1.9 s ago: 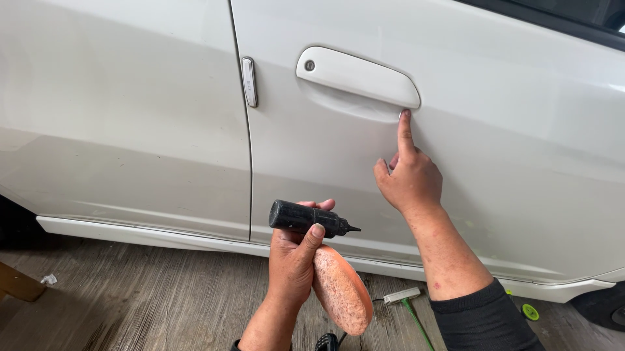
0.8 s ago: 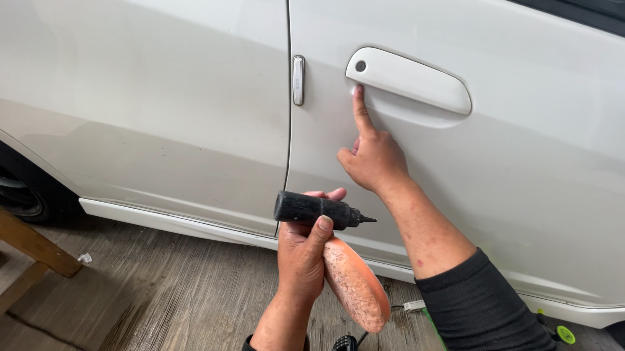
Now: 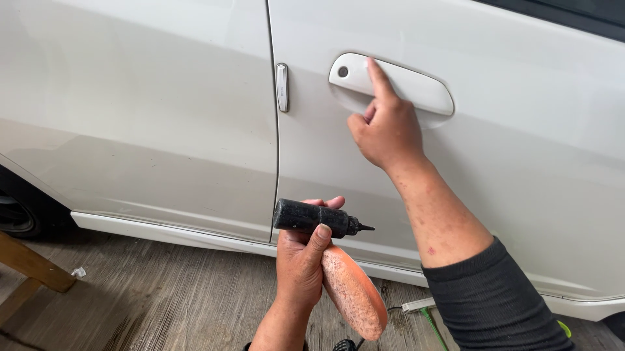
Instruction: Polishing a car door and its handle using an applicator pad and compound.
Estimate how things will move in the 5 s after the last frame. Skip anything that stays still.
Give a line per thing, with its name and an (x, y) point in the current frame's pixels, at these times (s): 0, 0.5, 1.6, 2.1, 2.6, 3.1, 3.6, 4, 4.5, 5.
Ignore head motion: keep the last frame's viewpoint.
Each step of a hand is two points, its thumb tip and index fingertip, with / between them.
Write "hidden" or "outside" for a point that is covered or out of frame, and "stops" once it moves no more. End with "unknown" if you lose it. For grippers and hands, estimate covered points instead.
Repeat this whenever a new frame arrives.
small black squeeze bottle with nozzle: (317, 218) (325, 222) (313, 218) (301, 214) (299, 217) (287, 213) (281, 215) (285, 215) (290, 216) (302, 217)
orange foam applicator pad with lilac backing: (353, 292) (358, 297) (351, 292) (339, 289) (338, 290) (327, 288) (322, 287) (326, 288) (328, 286) (337, 288)
left hand: (326, 225)/(317, 203) (332, 227)/(325, 207) (321, 225)/(313, 201) (307, 221)/(301, 198) (304, 222)/(301, 200) (282, 219)/(288, 197) (277, 218)/(283, 198) (280, 219)/(286, 198) (285, 219)/(290, 199) (301, 220)/(301, 202)
right hand: (359, 119)/(368, 60) (423, 146)/(440, 82) (334, 141)/(331, 78) (328, 138)/(303, 86) (322, 158)/(300, 116) (326, 135)/(294, 79) (342, 93)/(295, 46) (348, 139)/(338, 81) (340, 119)/(341, 44) (378, 168)/(385, 125)

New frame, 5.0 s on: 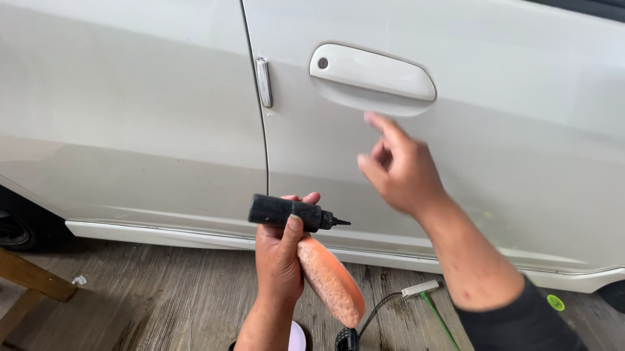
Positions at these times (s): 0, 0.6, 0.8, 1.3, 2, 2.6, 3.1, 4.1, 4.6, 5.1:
small black squeeze bottle with nozzle: (293, 214) (355, 265) (384, 301) hidden hidden (378, 340) stops
orange foam applicator pad with lilac backing: (331, 280) (352, 306) (349, 296) (357, 274) (337, 270) (437, 168) (417, 157) (272, 218) stops
left hand: (292, 216)/(291, 199) (357, 252)/(339, 253) (350, 242)/(333, 251) (335, 223)/(340, 241) (317, 220)/(335, 228) (344, 224)/(343, 222) (348, 225)/(347, 226) (266, 231)/(249, 197) stops
right hand: (364, 159)/(368, 117) (364, 283)/(364, 256) (388, 312)/(392, 289) (363, 285)/(367, 286) (327, 296)/(334, 242) (413, 188)/(437, 141) (398, 176)/(404, 137) (309, 176)/(268, 137) (290, 133)/(269, 68) (288, 126)/(274, 92)

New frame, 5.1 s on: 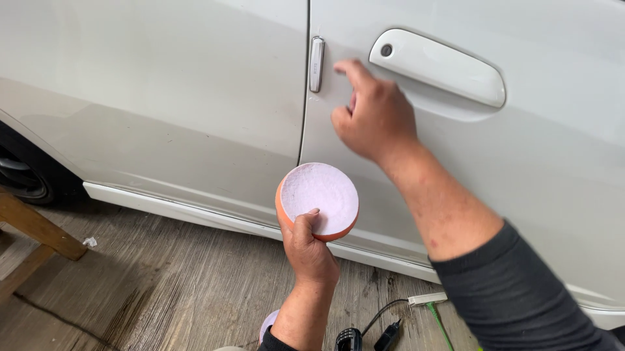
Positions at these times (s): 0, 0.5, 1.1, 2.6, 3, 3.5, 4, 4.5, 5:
orange foam applicator pad with lilac backing: (317, 202) (321, 203) (320, 201) (334, 207) (336, 208) (347, 210) (392, 215) (420, 212) (514, 134)
left hand: (312, 215)/(292, 178) (316, 216)/(298, 176) (314, 216)/(292, 177) (328, 221)/(306, 179) (331, 222)/(311, 180) (343, 224)/(323, 180) (379, 231)/(368, 192) (413, 233)/(404, 191) (433, 238)/(421, 189)
right hand: (346, 107)/(338, 68) (365, 142)/(373, 74) (370, 133)/(377, 63) (449, 163)/(475, 93) (460, 166)/(502, 99) (448, 169)/(472, 124) (364, 281)/(392, 197) (394, 254)/(421, 189) (492, 162)/(507, 115)

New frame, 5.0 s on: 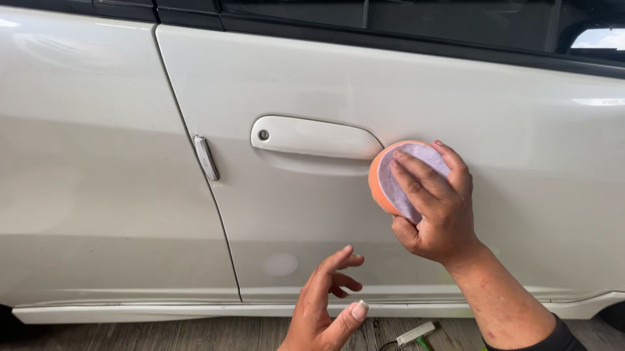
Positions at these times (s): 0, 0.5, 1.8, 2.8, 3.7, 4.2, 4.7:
orange foam applicator pad with lilac backing: (409, 180) (377, 161) (393, 162) (349, 149) (287, 129) (307, 147) (284, 135)
left hand: (363, 305)/(346, 249) (354, 291)/(343, 242) (346, 284)/(329, 236) (331, 280)/(312, 228) (318, 277)/(301, 227) stops
right hand: (401, 210)/(396, 165) (369, 188)/(366, 141) (389, 181)/(374, 147) (344, 171)/(324, 149) (298, 153)/(275, 132) (295, 170)/(280, 162) (281, 159)/(267, 147)

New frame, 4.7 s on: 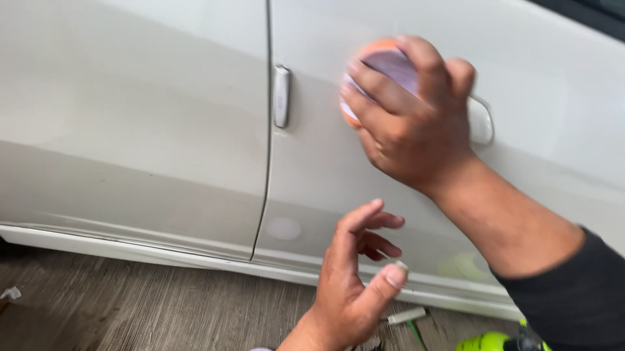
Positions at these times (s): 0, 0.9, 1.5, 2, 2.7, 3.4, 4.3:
orange foam applicator pad with lilac backing: (383, 84) (402, 88) (466, 115) (533, 135) (482, 167) (481, 164) (372, 135)
left hand: (404, 271)/(380, 203) (413, 270)/(386, 205) (419, 273)/(396, 207) (427, 275)/(403, 209) (435, 274)/(409, 209) (434, 281)/(406, 212) (360, 261)/(323, 192)
right hand: (367, 114)/(357, 96) (385, 109)/(377, 104) (441, 137)/(436, 136) (510, 157)/(500, 148) (459, 190)/(463, 153) (465, 186)/(465, 154) (362, 154)/(362, 120)

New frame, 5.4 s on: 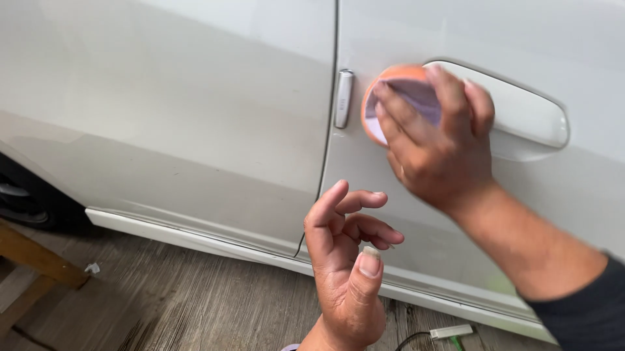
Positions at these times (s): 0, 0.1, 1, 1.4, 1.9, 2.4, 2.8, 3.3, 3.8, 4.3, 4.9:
orange foam applicator pad with lilac backing: (401, 105) (394, 80) (354, 33) (330, 33) (368, 38) (359, 47) (372, 56) (368, 121) (369, 81) (369, 110) (366, 163)
left hand: (376, 257)/(342, 185) (360, 258)/(333, 184) (357, 259)/(335, 185) (353, 255)/(337, 186) (364, 260)/(343, 187) (353, 244)/(333, 187) (349, 245)/(330, 188) (328, 239)/(309, 183) (338, 243)/(320, 182) (331, 248)/(317, 183) (331, 246)/(317, 184)
right hand: (401, 129)/(394, 105) (377, 104)/(377, 92) (356, 63)/(341, 65) (340, 55)/(340, 74) (358, 59)/(360, 77) (360, 75)/(347, 80) (361, 84)/(347, 85) (360, 140)/(355, 125) (358, 109)/(350, 100) (350, 122)/(350, 114) (349, 176)/(346, 165)

